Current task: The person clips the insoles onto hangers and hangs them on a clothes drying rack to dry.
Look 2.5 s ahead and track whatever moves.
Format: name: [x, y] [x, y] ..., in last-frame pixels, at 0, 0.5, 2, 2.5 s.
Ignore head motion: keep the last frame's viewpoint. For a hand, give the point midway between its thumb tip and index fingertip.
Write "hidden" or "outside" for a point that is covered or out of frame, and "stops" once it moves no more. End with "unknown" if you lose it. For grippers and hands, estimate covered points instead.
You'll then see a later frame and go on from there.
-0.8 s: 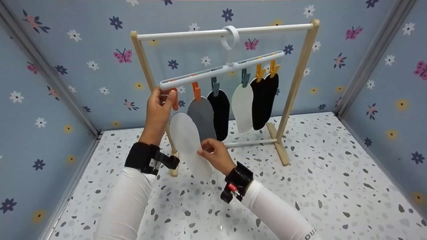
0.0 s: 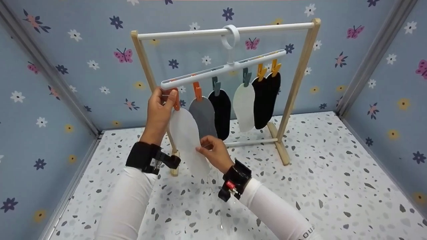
white insole: [188, 142] [188, 140] [186, 131] [187, 125]
right hand: [194, 144] [193, 143] [196, 147] [202, 155]

